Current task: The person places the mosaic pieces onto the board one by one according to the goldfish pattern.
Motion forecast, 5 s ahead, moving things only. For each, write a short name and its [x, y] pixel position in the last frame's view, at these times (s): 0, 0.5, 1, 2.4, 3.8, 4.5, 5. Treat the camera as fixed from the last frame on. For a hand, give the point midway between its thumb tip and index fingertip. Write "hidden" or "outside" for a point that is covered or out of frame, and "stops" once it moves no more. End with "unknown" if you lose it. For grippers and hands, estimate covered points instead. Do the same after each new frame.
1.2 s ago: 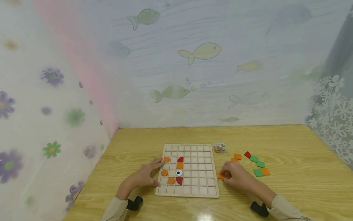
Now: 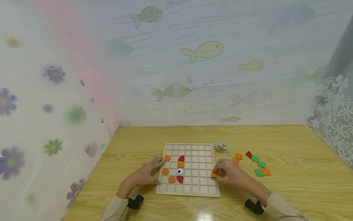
orange square tile: [215, 174] [206, 175] [197, 177] [187, 180] stops
right hand: [213, 175] [203, 177] [195, 179] [186, 181] [202, 180] [222, 177] [236, 181]

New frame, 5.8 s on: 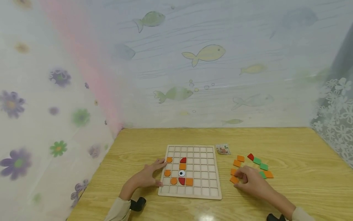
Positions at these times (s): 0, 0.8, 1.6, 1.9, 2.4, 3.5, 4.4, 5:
orange square tile: [234, 180] [232, 179] [225, 177] [218, 177] [209, 177] [197, 182] stops
right hand: [231, 182] [229, 180] [222, 178] [215, 177] [206, 179] [195, 184] [196, 183] [212, 176]

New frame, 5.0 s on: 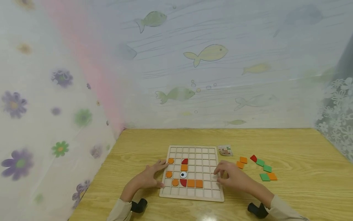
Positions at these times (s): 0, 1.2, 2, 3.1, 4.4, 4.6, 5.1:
orange square tile: hidden [234, 171] [233, 174] [228, 172] [203, 172] [201, 174] [195, 176]
right hand: [214, 177] [230, 173] [229, 175] [225, 172] [200, 174] [197, 175] [191, 177]

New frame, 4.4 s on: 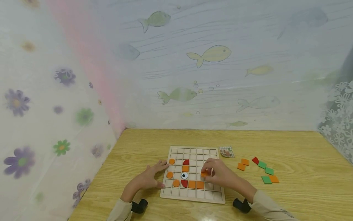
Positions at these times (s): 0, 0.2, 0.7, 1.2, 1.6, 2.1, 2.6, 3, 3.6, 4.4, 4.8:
orange square tile: [205, 174] [202, 175] [196, 177] [192, 177] stops
right hand: [201, 176] [199, 176] [192, 178] [189, 177] [189, 177] [193, 177] [204, 170] [215, 167] [232, 167] [237, 168] [237, 170]

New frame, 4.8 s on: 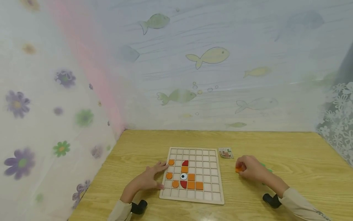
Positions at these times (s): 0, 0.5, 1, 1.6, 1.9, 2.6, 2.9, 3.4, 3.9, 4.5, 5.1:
orange square tile: [239, 169] [238, 169] [234, 167] [223, 169] [216, 170] [203, 176] [200, 178] stops
right hand: [236, 171] [235, 169] [231, 168] [220, 170] [213, 171] [200, 177] [198, 178] [196, 178] [208, 172] [239, 171] [263, 179]

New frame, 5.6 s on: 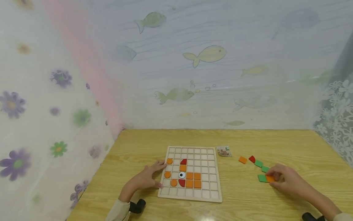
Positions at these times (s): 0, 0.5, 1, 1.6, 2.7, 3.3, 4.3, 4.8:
orange square tile: [270, 179] [269, 179] [266, 176] [247, 174] [219, 170] [205, 170] [191, 170] [190, 169]
right hand: [265, 181] [266, 182] [263, 178] [244, 175] [216, 171] [203, 170] [189, 170] [187, 169]

